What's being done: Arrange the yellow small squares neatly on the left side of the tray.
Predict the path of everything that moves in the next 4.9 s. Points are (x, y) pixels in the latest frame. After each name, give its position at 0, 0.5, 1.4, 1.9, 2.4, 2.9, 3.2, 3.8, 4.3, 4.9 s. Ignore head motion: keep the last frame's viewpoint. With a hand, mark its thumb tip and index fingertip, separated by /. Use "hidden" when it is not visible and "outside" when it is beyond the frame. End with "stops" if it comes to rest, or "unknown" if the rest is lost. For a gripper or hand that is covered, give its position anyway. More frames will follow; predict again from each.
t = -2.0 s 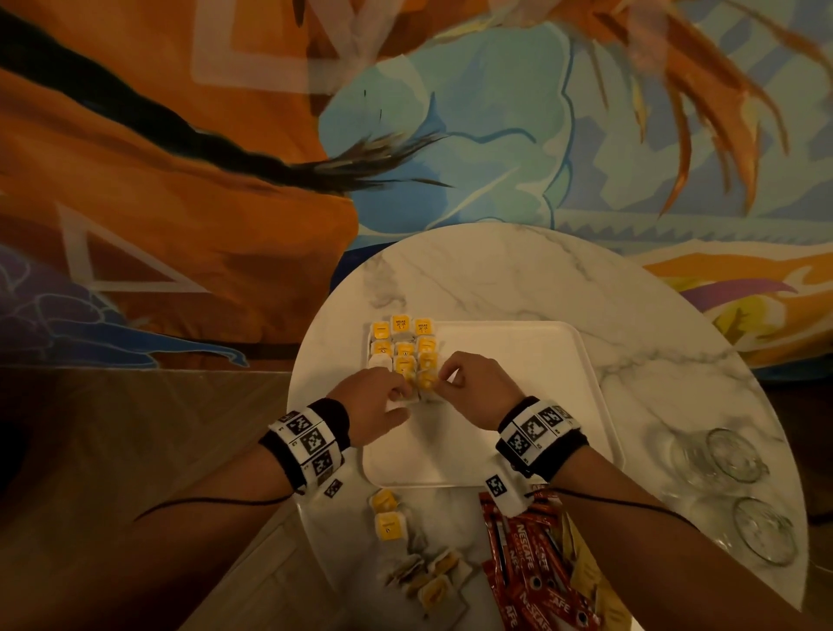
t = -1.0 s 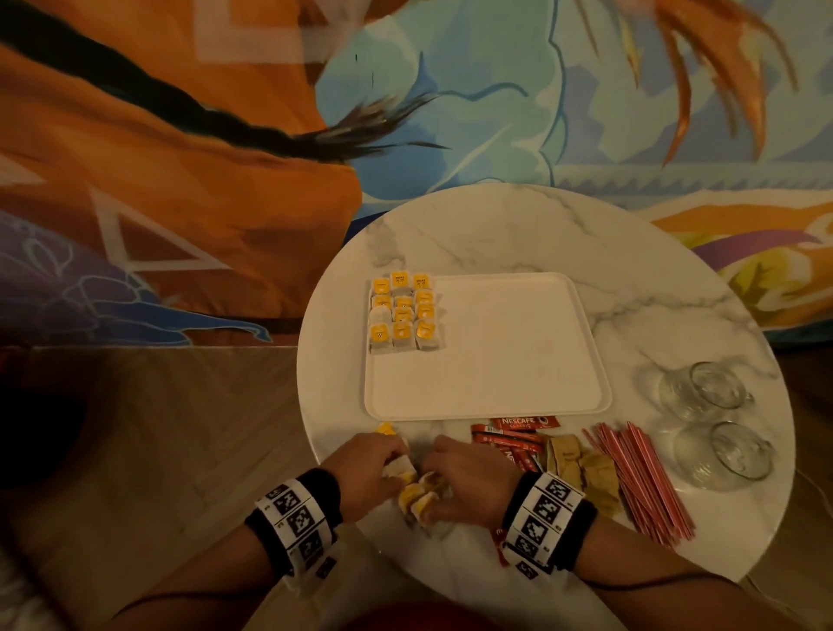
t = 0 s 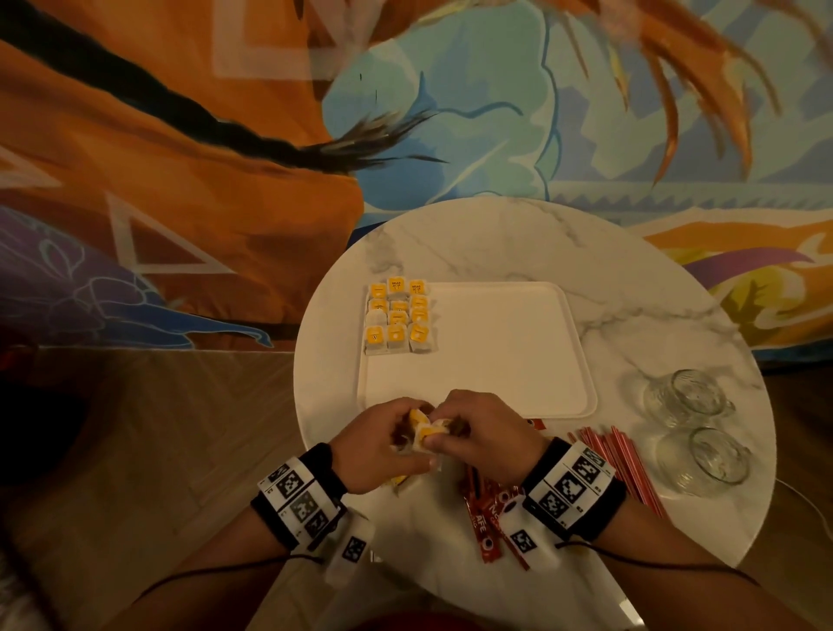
yellow-tagged tea bag: hidden (415, 388) (391, 348) (372, 349) stops
yellow-tagged tea bag: hidden (405, 404) (382, 369) (344, 362) (357, 358) (380, 336) (406, 326) (397, 346) stops
yellow-tagged tea bag: hidden hidden (362, 376) (318, 368) (330, 362) (345, 350) (334, 344) (355, 354) (378, 352) (422, 344)
left hand: (438, 462)/(437, 417) (419, 417)/(420, 404) (381, 376)/(385, 376) (343, 368)/(347, 376) (352, 363)/(354, 365) (366, 349)/(368, 352) (358, 350)/(363, 347) (363, 360)/(373, 344) (380, 358)/(381, 352) (370, 354)/(380, 356)
right hand: (425, 440)/(425, 427) (426, 401)/(420, 394) (394, 352)/(399, 359) (381, 350)/(383, 355) (374, 336)/(384, 341) (387, 337)/(395, 346) (412, 327)/(416, 332) (398, 348)/(413, 347) (386, 357)/(390, 367) (428, 348)/(433, 354)

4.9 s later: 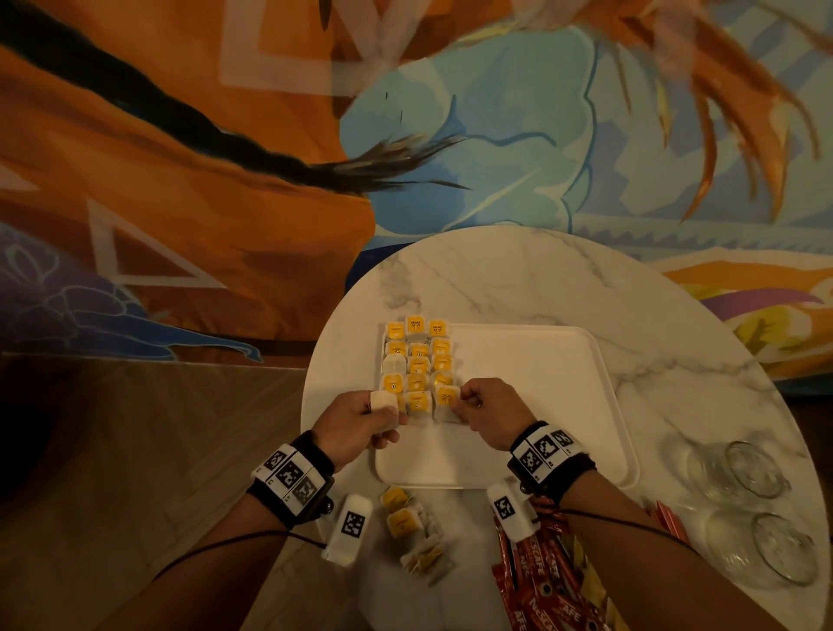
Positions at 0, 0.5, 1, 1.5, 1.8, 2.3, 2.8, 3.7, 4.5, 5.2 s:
yellow-tagged tea bag: (384, 403) (393, 410) (408, 410) (400, 432) (396, 438) (393, 425) stops
left hand: (392, 412)/(402, 413) (398, 412)/(406, 419) (413, 419)/(414, 417) (396, 433)/(392, 429) (392, 438)/(387, 436) (392, 423)/(378, 418) (403, 485)/(387, 465) (424, 533)/(420, 505) (446, 541)/(424, 545) (429, 488)/(441, 484)
right hand: (453, 402)/(460, 411) (449, 403)/(463, 400) (418, 420)/(423, 432) (418, 437)/(418, 440) (429, 434)/(430, 435) (438, 435)/(438, 435) (428, 480)/(425, 470) (442, 603)/(431, 561) (457, 562)/(456, 558) (475, 499)/(478, 495)

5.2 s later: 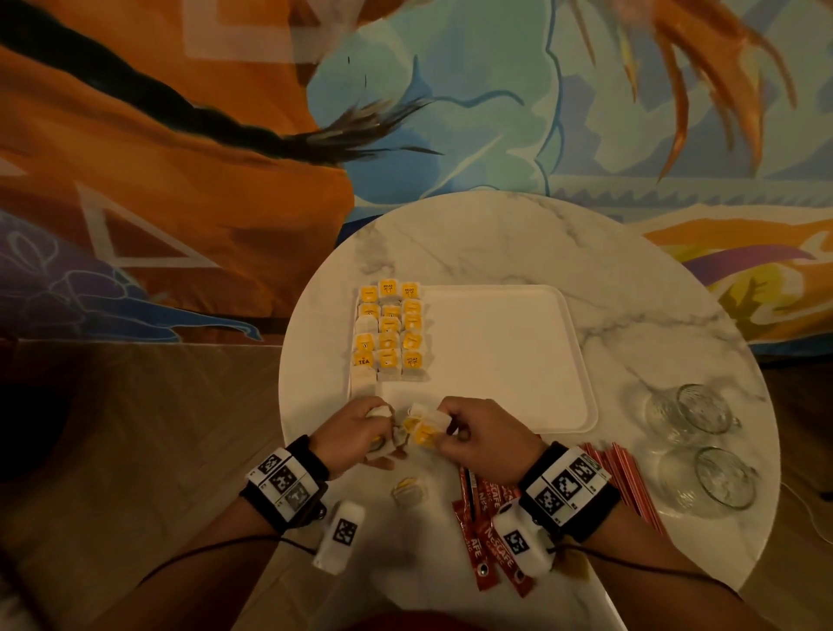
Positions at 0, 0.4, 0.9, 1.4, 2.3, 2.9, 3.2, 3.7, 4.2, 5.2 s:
left hand: (392, 432)/(403, 428) (417, 436)/(417, 421) (395, 428)/(400, 418) (388, 440)/(400, 427) (380, 401)/(397, 409) (386, 419)/(385, 401) (387, 416)/(385, 392) (393, 402)/(391, 396) (407, 394)/(409, 381) (399, 380)/(404, 372)
right hand: (427, 436)/(433, 434) (419, 427)/(426, 428) (403, 493)/(406, 470) (411, 480)/(410, 479) (405, 442)/(407, 440) (413, 409)/(407, 413) (399, 425)/(393, 419) (414, 393)/(414, 398) (430, 400)/(400, 377) (414, 367)/(414, 369)

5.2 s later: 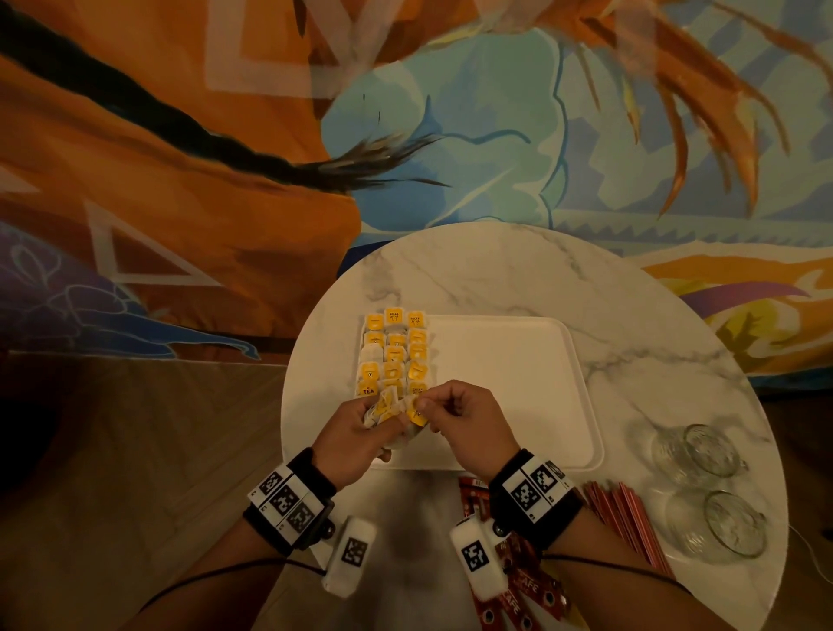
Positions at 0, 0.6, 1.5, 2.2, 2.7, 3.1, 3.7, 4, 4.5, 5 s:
yellow-tagged tea bag: (415, 411) (398, 440) (392, 401) stops
yellow-tagged tea bag: hidden hidden (367, 420) (390, 416) (420, 412) (418, 405) (417, 398) hidden hidden hidden
yellow-tagged tea bag: hidden hidden (351, 403) (343, 405) (321, 409) (310, 403) (339, 382) (342, 386) (340, 391) (346, 400)
left hand: (406, 414)/(411, 406) (389, 437)/(392, 438) (365, 419)/(376, 415) (360, 409)/(371, 410) (335, 414)/(344, 415) (342, 397)/(341, 413) (362, 403)/(349, 399) (364, 407)/(350, 401) (369, 408)/(357, 404) (368, 423)/(363, 411)
right hand: (422, 402)/(422, 403) (401, 438)/(402, 433) (393, 399)/(407, 394) (394, 416)/(399, 420) (428, 411)/(428, 412) (426, 403)/(427, 403) (406, 401)/(406, 396) (398, 407)/(396, 405) (373, 386)/(385, 419) (385, 411)/(385, 428)

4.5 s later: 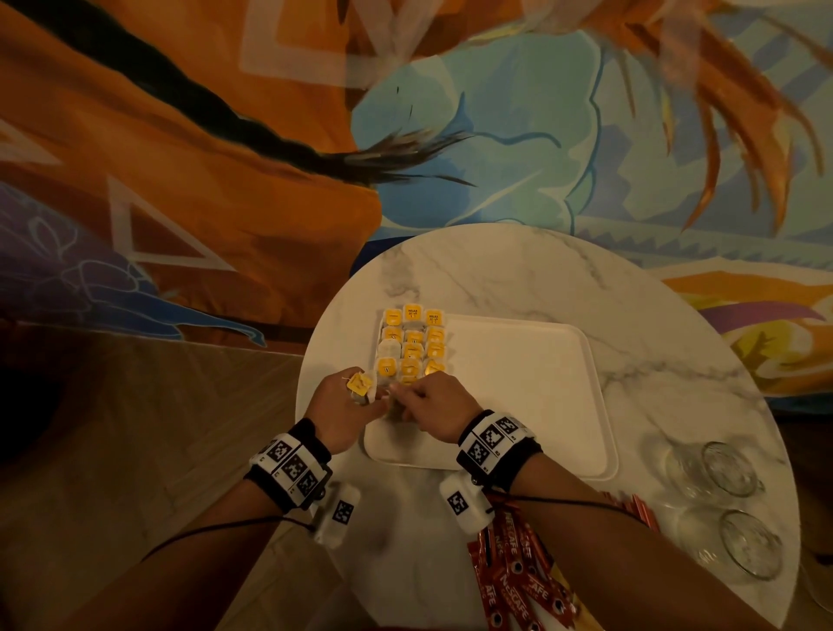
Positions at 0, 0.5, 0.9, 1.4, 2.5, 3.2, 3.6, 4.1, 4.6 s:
yellow-tagged tea bag: (359, 384) (363, 393) (366, 393) (367, 390) (366, 360) (373, 363) (363, 351) (383, 372) (408, 376)
left hand: (387, 403)/(376, 399) (384, 418)/(380, 405) (387, 417)/(377, 407) (385, 425)/(376, 398) (378, 374)/(364, 377) (380, 377)/(370, 382) (373, 366)/(373, 363) (386, 387)/(393, 389) (383, 395)/(385, 385)
right hand: (392, 382)/(401, 415) (402, 408)/(402, 424) (392, 415)/(404, 421) (401, 401)/(403, 412) (384, 402)/(388, 410) (386, 396)/(392, 408) (381, 387)/(389, 387) (394, 364)/(393, 370) (417, 376)/(419, 377)

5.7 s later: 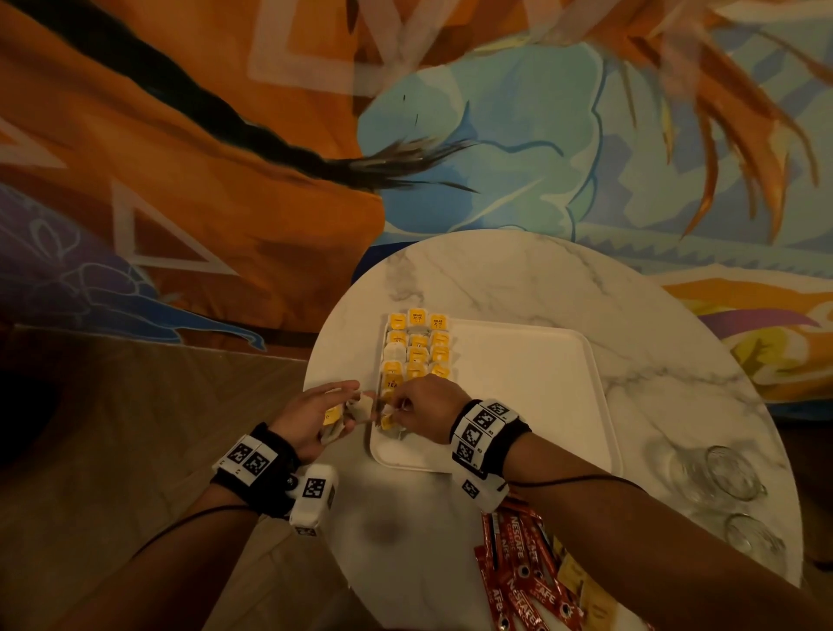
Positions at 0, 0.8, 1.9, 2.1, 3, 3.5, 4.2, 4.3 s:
yellow-tagged tea bag: (361, 407) (365, 401) (405, 395) (417, 403) hidden hidden (420, 420) (420, 420)
yellow-tagged tea bag: (333, 416) (337, 417) (362, 415) (351, 415) (369, 416) (387, 414) (443, 390) (442, 395)
left hand: (355, 391)/(363, 384) (357, 398)/(361, 381) (391, 402)/(393, 386) (378, 400)/(381, 385) (379, 386)/(395, 385) (393, 395)/(403, 377) (396, 398)/(407, 378) (401, 399)/(408, 384)
right hand: (394, 412)/(393, 408) (386, 404)/(396, 403) (412, 390)/(404, 380) (426, 391)/(413, 387) (394, 404)/(395, 403) (392, 424)/(401, 426) (444, 395)/(454, 408) (444, 399)/(454, 412)

